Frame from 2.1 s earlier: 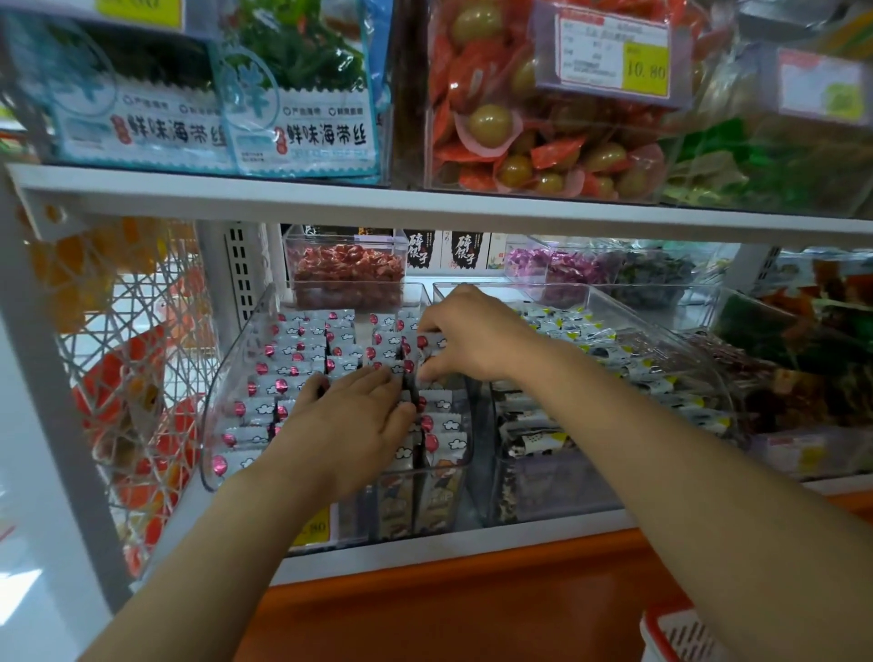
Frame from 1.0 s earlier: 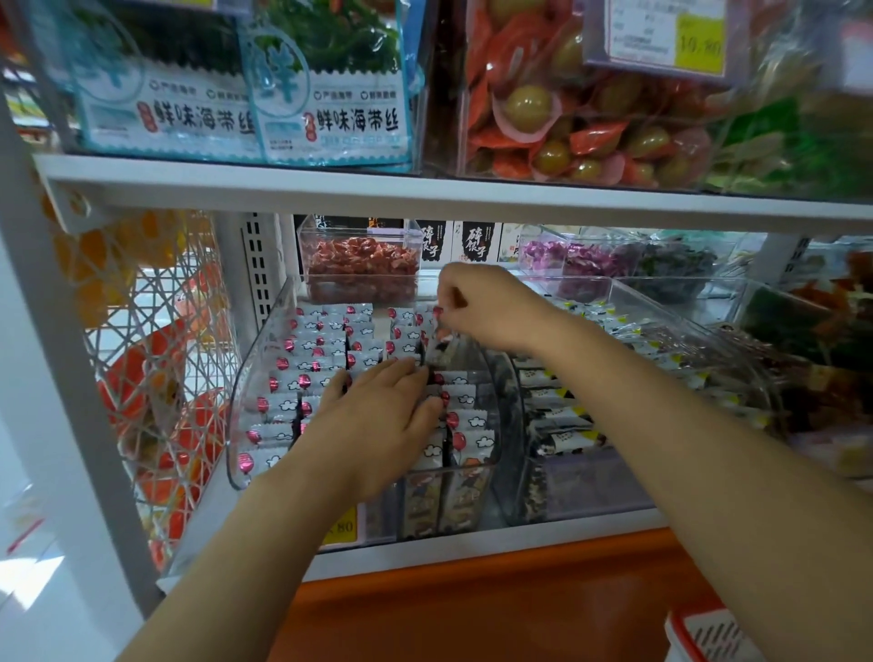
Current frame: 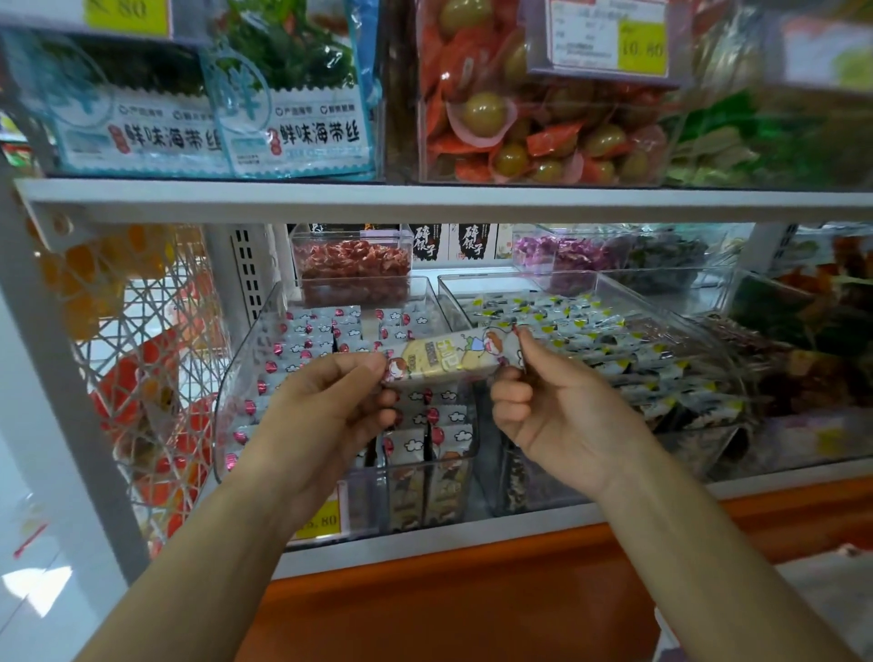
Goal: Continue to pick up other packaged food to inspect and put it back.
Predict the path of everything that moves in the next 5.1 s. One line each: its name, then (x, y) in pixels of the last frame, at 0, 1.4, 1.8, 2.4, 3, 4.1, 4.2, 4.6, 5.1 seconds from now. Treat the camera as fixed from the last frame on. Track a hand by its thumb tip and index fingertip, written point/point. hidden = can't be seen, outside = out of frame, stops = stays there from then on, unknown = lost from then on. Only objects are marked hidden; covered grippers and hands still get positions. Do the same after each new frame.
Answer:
small cartoon-printed snack packet: (449, 356) (450, 382) (446, 407) (439, 396) (440, 375) (431, 361) (435, 365) hidden hidden
left hand: (383, 360)/(390, 371) (412, 394)/(416, 343) (410, 398)/(412, 402) (414, 397)/(419, 364) (389, 362)/(404, 344) (412, 387)/(403, 350) (412, 387)/(403, 350) (416, 384)/(405, 349) (416, 379)/(406, 347)
right hand: (510, 335)/(507, 350) (484, 346)/(481, 361) (471, 356)/(467, 379) (474, 356)/(467, 383) (503, 347)/(473, 366) (408, 353)/(411, 325) (417, 354)/(415, 343) (422, 310)/(406, 317) (423, 294)/(421, 297)

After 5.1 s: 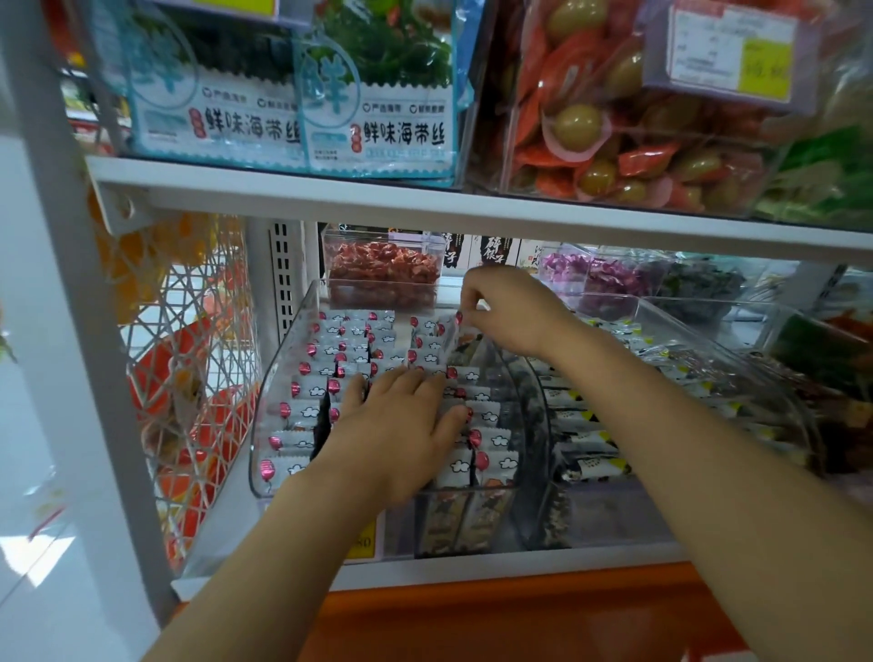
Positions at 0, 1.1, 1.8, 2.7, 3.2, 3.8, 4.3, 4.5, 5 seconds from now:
small cartoon-printed snack packet: (467, 341) (511, 373) (530, 381) (507, 374) (508, 376) (503, 382) (527, 408) (531, 408) (520, 369)
left hand: (461, 396)/(448, 361) (436, 353)/(455, 383) (481, 373)/(481, 351) (432, 354)/(444, 362) (427, 350)/(448, 362) (460, 383)/(451, 328) (485, 410)/(509, 341) (486, 416)/(514, 337) (454, 348)/(464, 322)
right hand: (469, 307)/(467, 310) (591, 357)/(565, 366) (590, 363)/(597, 388) (584, 370)/(566, 384) (591, 370)/(575, 385) (555, 384)/(562, 375) (550, 377)/(546, 405) (552, 374)/(549, 406) (550, 364)/(556, 346)

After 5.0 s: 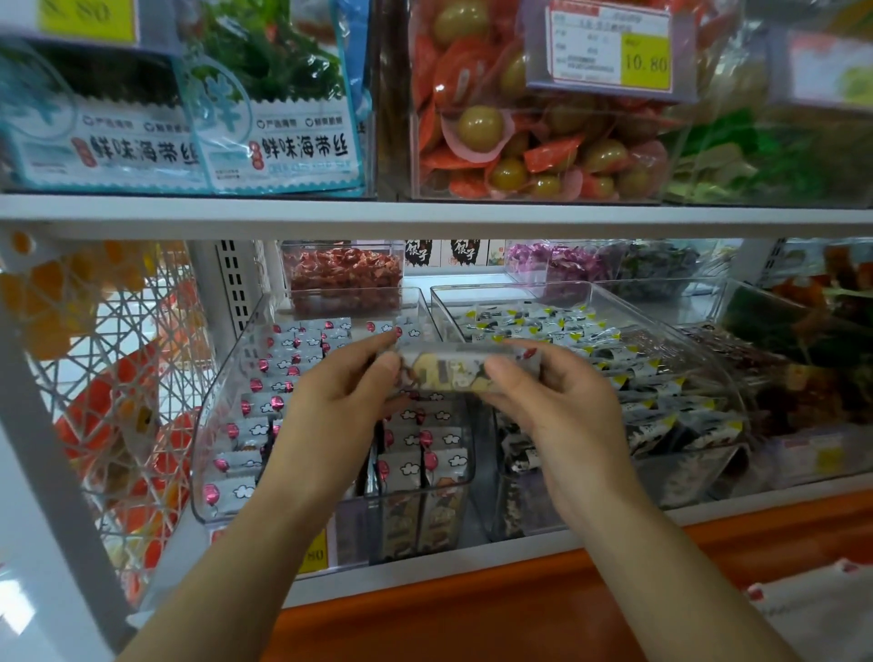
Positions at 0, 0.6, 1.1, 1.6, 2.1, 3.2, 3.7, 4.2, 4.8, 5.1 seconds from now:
small cartoon-printed snack packet: (457, 369) (418, 325) (420, 361) hidden hidden hidden hidden hidden hidden hidden
small cartoon-printed snack packet: hidden hidden hidden hidden (444, 337) (473, 377) (458, 364) (458, 370) (454, 381) (462, 395)
left hand: (390, 354)/(401, 327) (414, 397)/(400, 361) (413, 398)/(403, 363) (412, 394)/(405, 360) (377, 363)/(373, 329) (393, 350)/(415, 344) (388, 361)/(403, 361) (374, 361)/(386, 373) (403, 381)/(424, 371) (417, 387)/(422, 353)
right hand: (483, 361)/(491, 343) (412, 310)/(412, 292) (420, 336)/(414, 357) (419, 322)/(413, 327) (488, 302)/(488, 315) (532, 360)/(532, 385) (519, 348)/(493, 365) (520, 353)/(501, 371) (509, 365)/(519, 375) (493, 375)/(496, 369)

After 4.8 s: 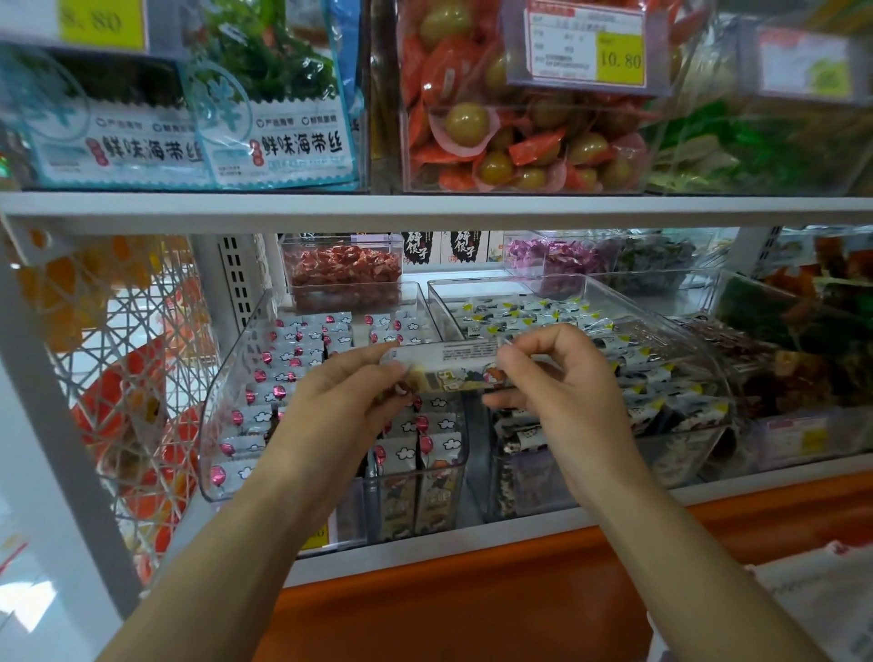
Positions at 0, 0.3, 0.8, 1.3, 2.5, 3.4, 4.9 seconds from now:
small cartoon-printed snack packet: (447, 366) (455, 379) (466, 393) (442, 386) (416, 348) hidden hidden
small cartoon-printed snack packet: hidden hidden hidden hidden hidden (426, 316) (444, 346)
left hand: (398, 366)/(419, 357) (412, 371)/(416, 339) (426, 375)/(432, 369) (395, 353)/(413, 376) (402, 379)/(390, 348) (386, 353)/(374, 317) (385, 348)/(398, 349)
right hand: (500, 350)/(508, 359) (484, 359)/(487, 354) (489, 354)/(502, 383) (478, 356)/(473, 360) (416, 324)/(402, 338) (454, 275)/(462, 282) (507, 335)/(489, 341)

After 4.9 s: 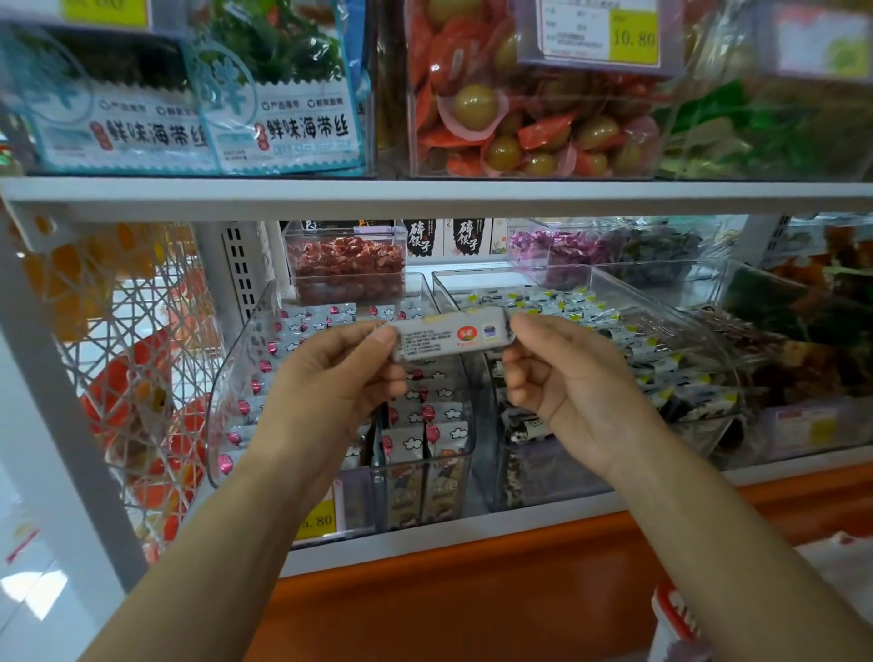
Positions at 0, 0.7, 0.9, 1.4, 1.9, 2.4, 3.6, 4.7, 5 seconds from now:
small cartoon-printed snack packet: (452, 334) (450, 343) (458, 351) (461, 364) (473, 368) (469, 294) (419, 322) hidden hidden
left hand: (391, 336)/(404, 337) (391, 332)/(402, 332) (398, 353)/(403, 315) (426, 370)/(422, 310) (434, 373)/(446, 327) (398, 317)/(392, 315) (427, 354)/(430, 341) (383, 327)/(405, 341) (374, 322)/(385, 345)
right hand: (515, 323)/(496, 330) (514, 334)/(512, 331) (512, 337)/(514, 334) (494, 340)/(499, 347) (507, 334)/(507, 350) (493, 288)/(510, 275) (414, 299)/(405, 305) (501, 321)/(502, 330) (510, 320)/(492, 330)

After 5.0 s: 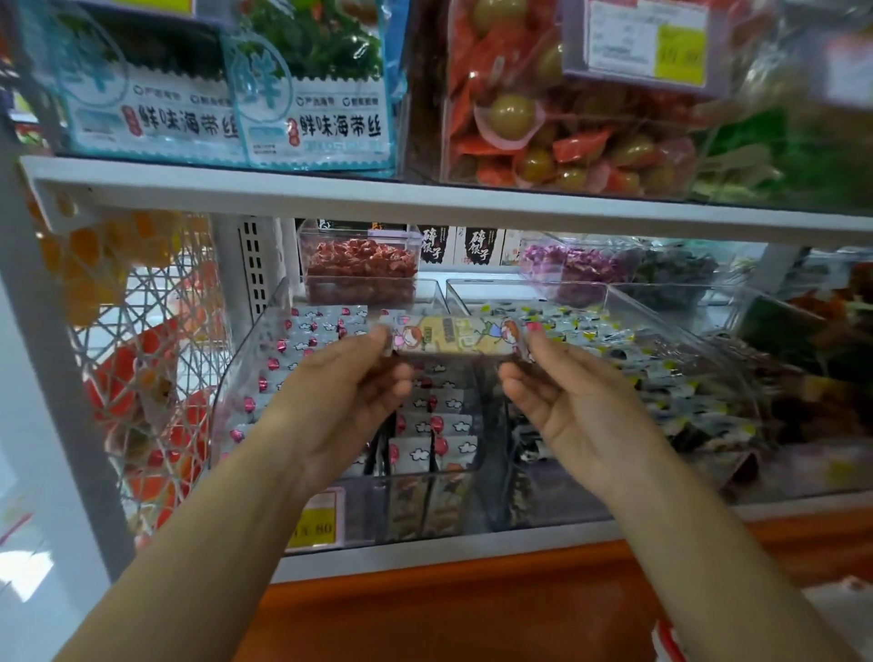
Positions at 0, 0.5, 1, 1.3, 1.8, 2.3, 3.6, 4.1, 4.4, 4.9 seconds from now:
small cartoon-printed snack packet: (456, 336) (464, 347) (486, 370) (474, 385) (465, 378) (460, 350) (452, 280) hidden hidden hidden
left hand: (390, 328)/(402, 352) (412, 342)/(425, 334) (444, 365)/(455, 330) (448, 361)/(436, 371) (429, 344)/(430, 366) (426, 342)/(438, 358) (432, 339)/(418, 360) (422, 346)/(426, 342) (419, 348)/(420, 329) (395, 344)/(391, 344)
right hand: (530, 335)/(511, 344) (525, 339)/(516, 334) (519, 341)/(516, 359) (506, 348)/(501, 371) (504, 349)/(496, 367) (521, 333)/(495, 341) (459, 259)/(471, 252) (426, 311)/(410, 310) (422, 286)/(422, 280) (444, 248)/(446, 237)

